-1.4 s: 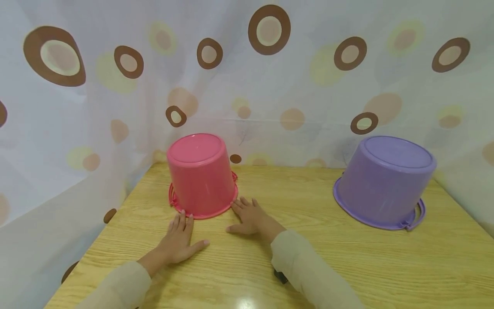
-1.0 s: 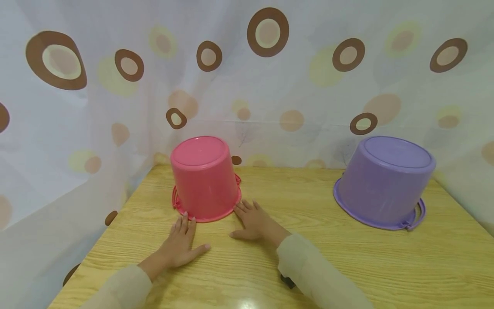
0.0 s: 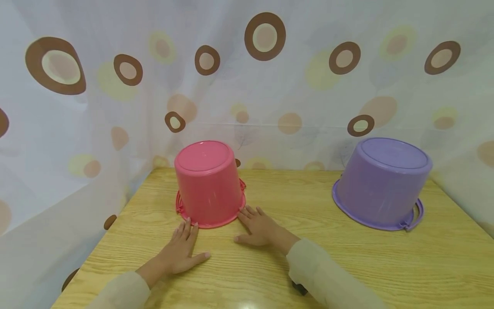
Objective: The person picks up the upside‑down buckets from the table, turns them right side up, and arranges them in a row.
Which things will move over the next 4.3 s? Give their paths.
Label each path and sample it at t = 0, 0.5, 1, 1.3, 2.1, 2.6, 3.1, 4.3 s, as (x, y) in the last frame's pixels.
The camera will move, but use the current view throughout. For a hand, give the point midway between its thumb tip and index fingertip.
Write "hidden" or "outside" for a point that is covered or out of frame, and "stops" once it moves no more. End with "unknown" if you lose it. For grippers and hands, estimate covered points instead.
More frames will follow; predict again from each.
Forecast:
pink plastic bucket: (208, 184) (212, 185) (216, 185) (219, 186) (224, 187) (228, 188) (232, 187) (242, 188)

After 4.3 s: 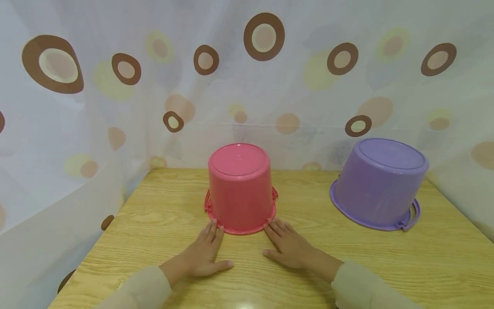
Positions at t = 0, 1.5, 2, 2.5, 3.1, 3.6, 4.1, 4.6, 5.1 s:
pink plastic bucket: (241, 188) (251, 191) (255, 191) stops
right hand: (269, 233) (277, 238) (281, 240) (286, 235) (291, 213) (292, 210) (291, 211) (290, 211) (287, 211)

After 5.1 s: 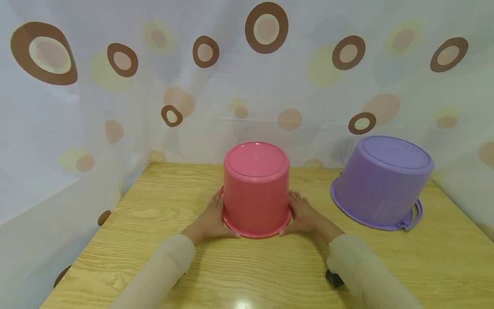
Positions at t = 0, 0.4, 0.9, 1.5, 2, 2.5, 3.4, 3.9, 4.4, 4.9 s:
pink plastic bucket: (256, 189) (256, 188) (255, 186) (254, 181) (256, 180) (255, 180) (254, 176) (253, 167) stops
left hand: (239, 209) (240, 206) (239, 204) (236, 201) (236, 198) (235, 197) (230, 193) (226, 190) (226, 187) (226, 183)
right hand: (286, 209) (285, 209) (283, 207) (285, 202) (288, 201) (288, 200) (292, 195) (294, 191) (296, 188) (296, 185)

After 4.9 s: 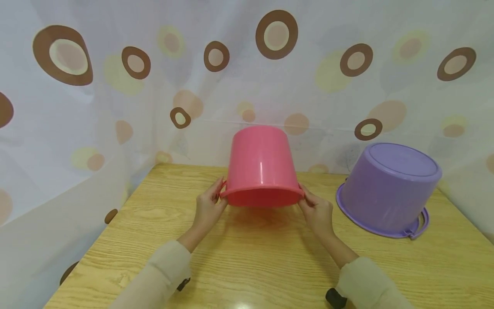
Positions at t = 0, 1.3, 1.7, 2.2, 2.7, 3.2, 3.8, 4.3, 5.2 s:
pink plastic bucket: (262, 168) (266, 181) (268, 182) (268, 182) (265, 184) (265, 185) (262, 186) (262, 187) (261, 183)
left hand: (233, 185) (233, 168) (232, 165) (232, 160) (231, 156) (233, 155) (231, 156) (231, 161) (233, 164)
right hand: (303, 189) (311, 168) (312, 164) (312, 161) (309, 160) (307, 158) (299, 156) (304, 159) (301, 164)

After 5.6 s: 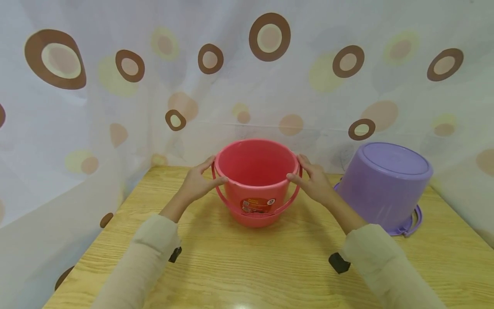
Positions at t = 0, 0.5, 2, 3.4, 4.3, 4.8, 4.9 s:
left hand: (229, 165) (229, 161) (285, 189) (330, 211) (336, 229) unknown
right hand: (296, 163) (305, 168) (367, 204) (396, 214) (395, 218) stops

